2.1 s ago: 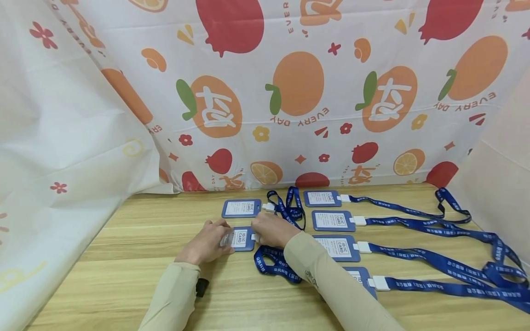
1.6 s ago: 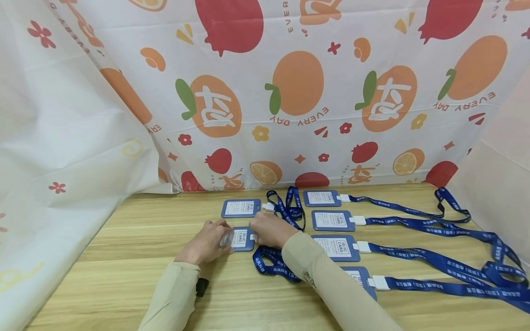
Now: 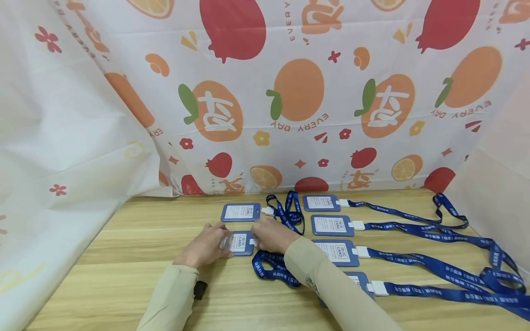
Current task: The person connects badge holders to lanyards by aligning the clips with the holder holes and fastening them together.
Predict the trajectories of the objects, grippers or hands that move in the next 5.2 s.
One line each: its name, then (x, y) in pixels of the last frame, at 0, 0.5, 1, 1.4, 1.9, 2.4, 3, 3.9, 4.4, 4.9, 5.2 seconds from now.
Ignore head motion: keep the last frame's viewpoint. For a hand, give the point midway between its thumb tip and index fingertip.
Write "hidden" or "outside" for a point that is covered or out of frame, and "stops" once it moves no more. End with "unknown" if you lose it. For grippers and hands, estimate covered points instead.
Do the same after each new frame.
blue lanyard with white clip: (287, 211) (287, 211) (287, 211) (287, 211) (292, 200) stops
left hand: (219, 248) (218, 249) (218, 248) (222, 241) (224, 222) (227, 210) (225, 220) stops
right hand: (243, 243) (242, 243) (242, 243) (240, 242) (248, 216) (251, 210) stops

